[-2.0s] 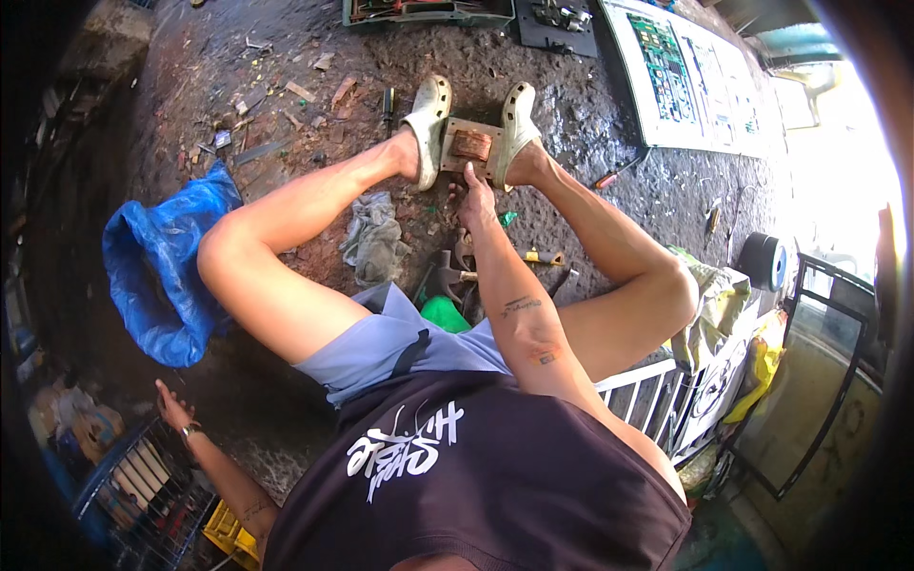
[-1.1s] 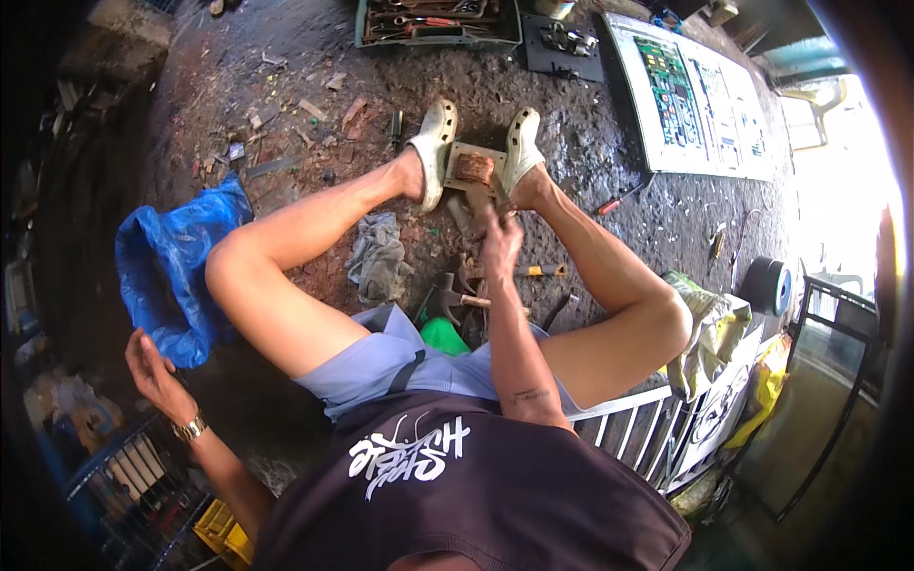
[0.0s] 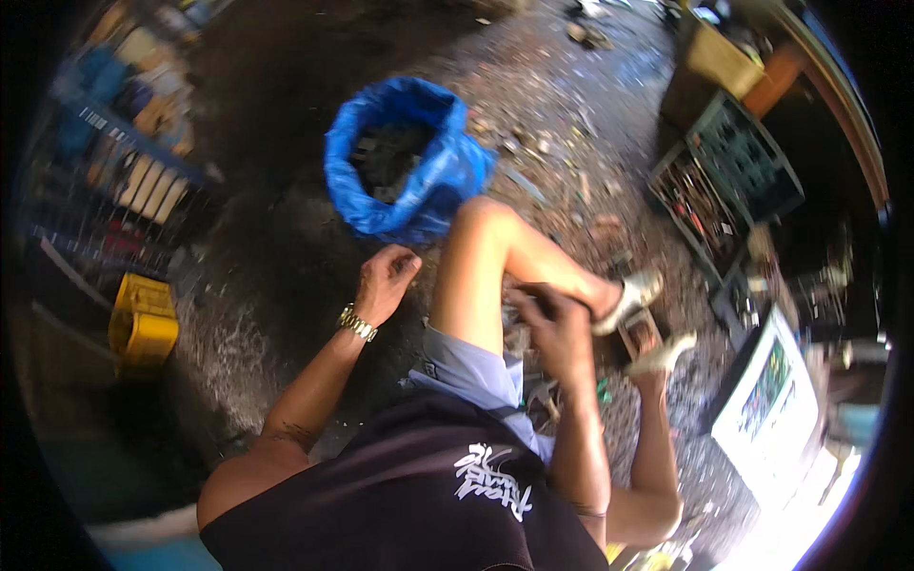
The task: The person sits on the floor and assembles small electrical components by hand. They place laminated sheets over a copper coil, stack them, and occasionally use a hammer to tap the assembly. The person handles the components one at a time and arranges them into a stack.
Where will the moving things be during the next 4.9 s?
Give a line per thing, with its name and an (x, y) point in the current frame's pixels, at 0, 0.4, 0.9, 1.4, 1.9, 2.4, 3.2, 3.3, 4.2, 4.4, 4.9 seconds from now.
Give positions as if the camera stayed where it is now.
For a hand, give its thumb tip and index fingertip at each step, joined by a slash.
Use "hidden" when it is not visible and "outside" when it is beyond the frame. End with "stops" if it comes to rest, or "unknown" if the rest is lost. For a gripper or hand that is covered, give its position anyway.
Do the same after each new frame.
transformer core with copper coil: (641, 334) (641, 334) (641, 334) (641, 334) (642, 329) (670, 353) (650, 332) (644, 331) (724, 298) (704, 285) (637, 300)
screwdriver with black and yellow handle: (619, 260) (619, 260) (619, 260) (619, 260) (619, 260) (619, 260) (619, 260) (619, 260) (616, 262) (609, 260) (551, 240)
left hand: (417, 262)/(413, 261) (586, 474)/(600, 462) outside (672, 305)/(692, 300) (598, 276)/(595, 277) (578, 259)/(578, 262) (583, 249)/(580, 252) (586, 253)/(585, 256) (599, 279)/(593, 269) (589, 277)/(585, 272) (540, 268)/(535, 257)
right hand: (518, 303)/(520, 301) (689, 502)/(687, 493) (602, 443)/(609, 439) (610, 375)/(620, 384) (613, 324)/(654, 341) (650, 367)/(693, 357) (619, 338)/(663, 334) (616, 341)/(664, 335) (708, 331)/(728, 312) (685, 314)/(714, 283) (609, 315)/(642, 280)

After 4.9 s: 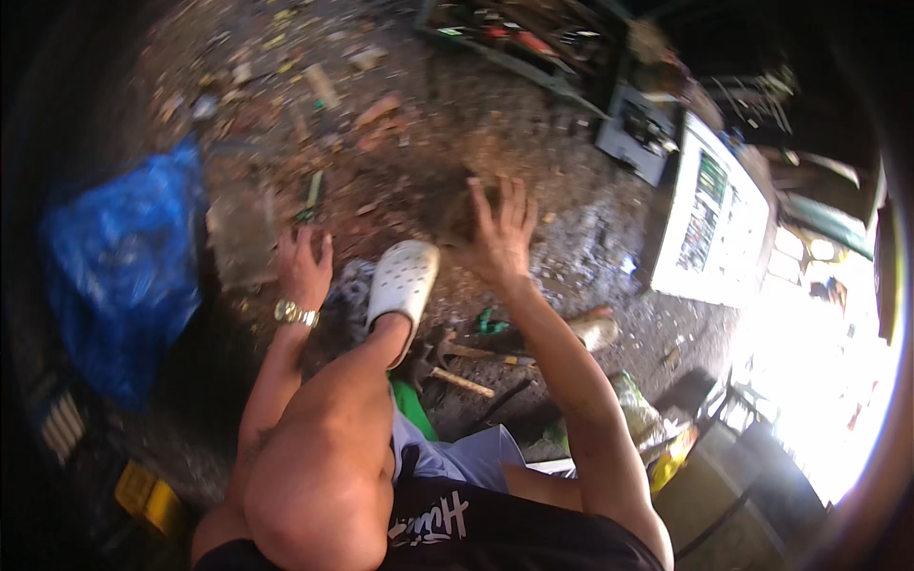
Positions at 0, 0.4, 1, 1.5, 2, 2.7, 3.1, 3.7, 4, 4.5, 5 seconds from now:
transformer core with copper coil: (474, 221) (551, 263) (519, 277) (500, 241) (555, 305) (508, 245) (501, 245) (516, 241) (520, 249) (514, 240) (516, 239)
left hand: (324, 239)/(310, 229) (338, 237)/(324, 228) (314, 216)/(307, 205) (344, 223)/(337, 216) (372, 253)/(363, 244) (367, 221)/(357, 215) (441, 254)/(505, 204) (438, 251)/(498, 195) (447, 259)/(496, 201) (442, 259)/(498, 192) (437, 253)/(493, 202)
right hand: (448, 247)/(472, 178) (472, 295)/(508, 193) (457, 291)/(479, 222) (450, 279)/(487, 192) (547, 351)/(579, 257) (489, 287)/(521, 212) (475, 273)/(508, 210) (464, 275)/(495, 195) (477, 284)/(498, 205) (476, 275)/(531, 208) (469, 268)/(516, 196)

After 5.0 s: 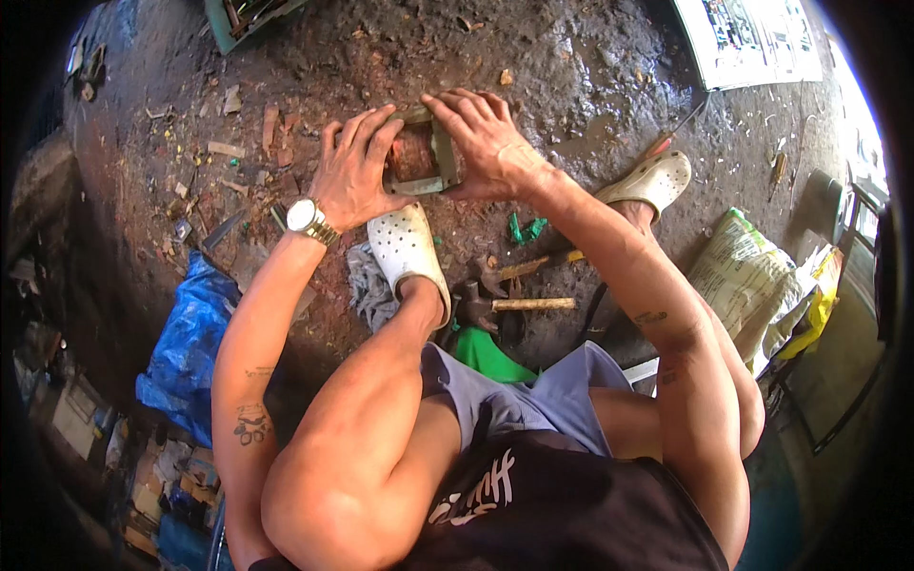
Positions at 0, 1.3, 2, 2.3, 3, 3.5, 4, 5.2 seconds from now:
claw hammer with yellow and black handle: (523, 268) (513, 266) (487, 160) (486, 155) (525, 243) (532, 260) stops
E-shaped lamination sheet: hidden hidden hidden hidden hidden hidden (462, 132) (505, 67)
left hand: (404, 200)/(402, 119) (428, 183)/(395, 99) (434, 185)/(399, 99) (433, 188)/(403, 100) (436, 202)/(400, 100) (420, 196)/(400, 107) (415, 199)/(398, 107) (395, 205)/(354, 121)
right hand: (445, 193)/(421, 94) (540, 271)/(536, 256) (483, 207)/(497, 191) (479, 200)/(496, 185) (515, 259)/(542, 222) (453, 186)/(419, 93) (498, 172)/(476, 84) (548, 131)/(542, 34)

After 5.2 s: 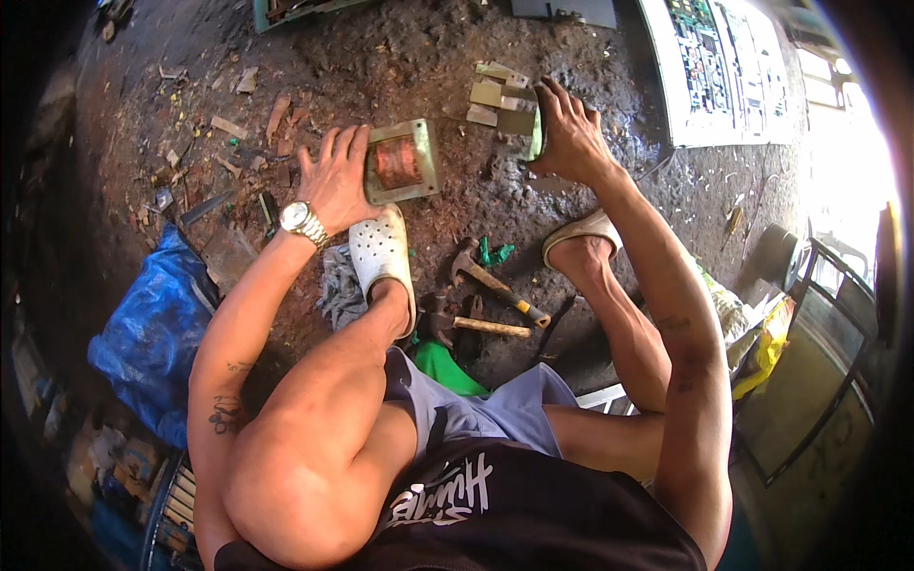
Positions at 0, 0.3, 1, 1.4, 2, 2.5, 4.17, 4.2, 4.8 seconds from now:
E-shaped lamination sheet: hidden hidden (377, 170) (307, 152) (486, 79) hidden hidden hidden hidden
left hand: (381, 212)/(360, 126) (380, 213)/(359, 127) (378, 216)/(363, 129) (310, 196)/(277, 119) (435, 137)/(415, 28) (412, 207)/(400, 130) (398, 222)/(384, 126) (401, 222)/(386, 129) (340, 224)/(323, 142)
right hand: (528, 167)/(539, 82) (474, 163)/(490, 75) (447, 201)/(422, 112) (515, 153)/(513, 73) (547, 129)/(563, 59) (430, 186)/(407, 122) (443, 210)/(427, 120) (437, 210)/(420, 120) (476, 195)/(462, 111)

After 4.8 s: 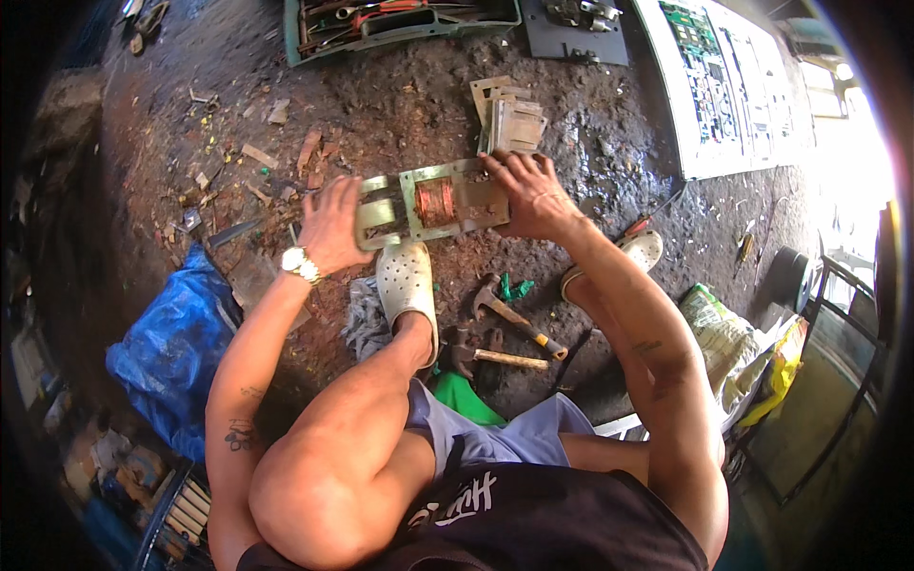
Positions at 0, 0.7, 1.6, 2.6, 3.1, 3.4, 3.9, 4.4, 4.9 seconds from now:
E-shaped lamination sheet: (378, 211) (513, 129) (513, 129) hidden hidden hidden hidden hidden hidden
E-shaped lamination sheet: hidden hidden (352, 208) (496, 129) (496, 129) (496, 129) hidden hidden hidden
E-shaped lamination sheet: hidden hidden hidden hidden (373, 210) (349, 171) (499, 130) stops
left hand: (367, 257)/(353, 177) (432, 205)/(412, 101) (349, 247)/(325, 175) (429, 245)/(411, 165) (364, 249)/(342, 175) (355, 210)/(320, 134) (454, 194)/(453, 90) (423, 247)/(414, 162) (355, 252)/(338, 177)
right hand: (498, 232)/(485, 152) (562, 183)/(575, 109) (552, 211)/(546, 138) (463, 240)/(444, 158) (487, 235)/(471, 153) (495, 234)/(482, 156) (558, 174)/(570, 90) (467, 234)/(443, 157) (539, 213)/(532, 134)

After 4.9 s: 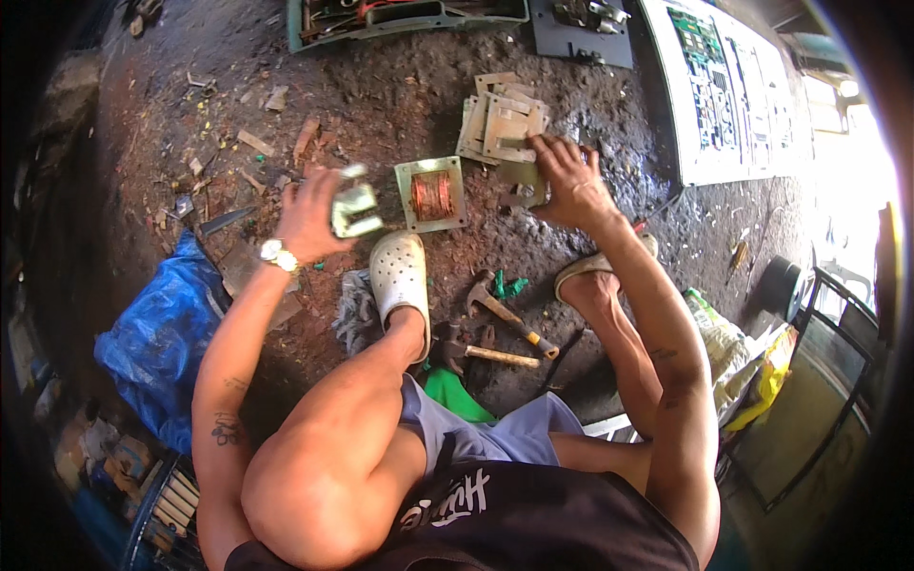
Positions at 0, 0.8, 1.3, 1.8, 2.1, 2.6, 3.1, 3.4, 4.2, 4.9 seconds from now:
E-shaped lamination sheet: (351, 203) (503, 129) (503, 129) hidden hidden hidden hidden hidden hidden hidden
E-shaped lamination sheet: hidden hidden (477, 192) (539, 127) hidden hidden hidden hidden hidden hidden
E-shaped lamination sheet: hidden hidden hidden (373, 132) (494, 126) (494, 126) (494, 126) hidden hidden hidden
E-shaped lamination sheet: hidden hidden hidden hidden hidden hidden (333, 180) (444, 120) (491, 121) (491, 121)
E-shaped lamination sheet: hidden hidden hidden hidden hidden hidden (562, 163) (530, 124) hidden hidden
left hand: (349, 243)/(334, 167) (411, 247)/(392, 145) (410, 244)/(392, 160) (377, 186)/(339, 92) (423, 171)/(388, 90) (418, 240)/(403, 156) (336, 221)/(306, 147) (437, 176)/(415, 65) (424, 241)/(412, 159) (422, 254)/(411, 158)
right hand: (536, 211)/(534, 132) (505, 224)/(511, 137) (492, 232)/(485, 146) (546, 164)/(565, 80) (572, 176)/(596, 113) (464, 234)/(453, 152) (571, 209)/(592, 130) (551, 170)/(568, 80) (460, 237)/(443, 157) (464, 251)/(461, 158)

